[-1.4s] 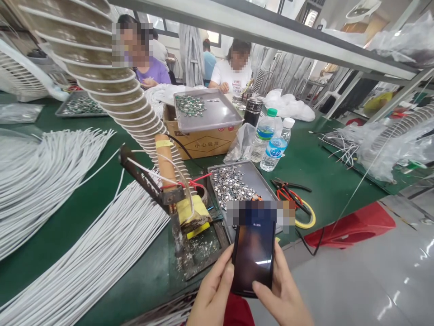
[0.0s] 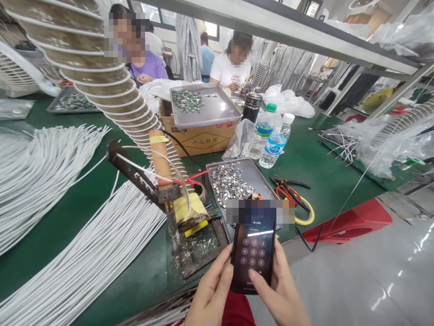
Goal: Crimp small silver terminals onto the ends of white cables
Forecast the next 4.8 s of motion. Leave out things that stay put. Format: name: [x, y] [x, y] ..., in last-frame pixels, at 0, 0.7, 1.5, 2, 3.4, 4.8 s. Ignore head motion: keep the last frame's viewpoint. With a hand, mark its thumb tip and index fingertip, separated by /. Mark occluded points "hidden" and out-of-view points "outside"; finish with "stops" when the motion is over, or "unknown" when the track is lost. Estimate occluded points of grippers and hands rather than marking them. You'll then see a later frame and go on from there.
right hand: [254, 267]/[265, 237] [266, 271]/[265, 240] [260, 266]/[267, 240] [268, 261]/[269, 240] [262, 266]/[267, 240] [261, 268]/[269, 239]

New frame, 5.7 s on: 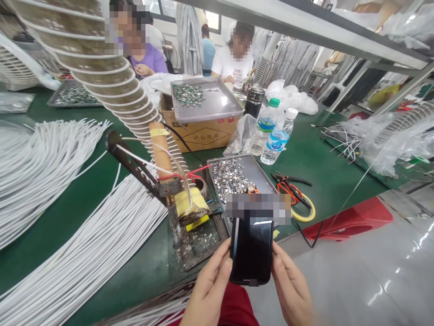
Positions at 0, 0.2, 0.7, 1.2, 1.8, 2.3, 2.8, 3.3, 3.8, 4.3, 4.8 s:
black smartphone: [252, 243] [252, 241] [253, 239] [254, 238] [254, 235] [254, 236] [260, 229] [256, 225] stops
left hand: [229, 257]/[232, 238] [230, 257]/[232, 237] [229, 255]/[232, 235] [233, 256]/[235, 235] [237, 258]/[236, 233] [237, 258]/[238, 234] [238, 248]/[241, 229] [235, 242]/[237, 223] stops
right hand: [273, 257]/[265, 239] [271, 255]/[264, 237] [272, 254]/[263, 238] [272, 254]/[264, 235] [272, 253]/[266, 233] [272, 252]/[267, 232] [275, 247]/[270, 227] [273, 244]/[268, 223] [268, 251]/[268, 226] [266, 253]/[268, 226] [271, 246]/[270, 225]

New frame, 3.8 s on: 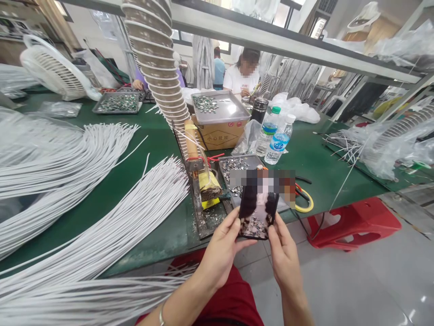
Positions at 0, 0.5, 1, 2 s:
black smartphone: [258, 207] [258, 207] [259, 206] [274, 168]
left hand: [241, 217]/[243, 205] [241, 217]/[243, 205] [240, 217]/[243, 206] [258, 174]/[261, 165]
right hand: [268, 227]/[269, 210] [266, 230]/[269, 210] [271, 227]/[271, 212] [282, 179]/[279, 171]

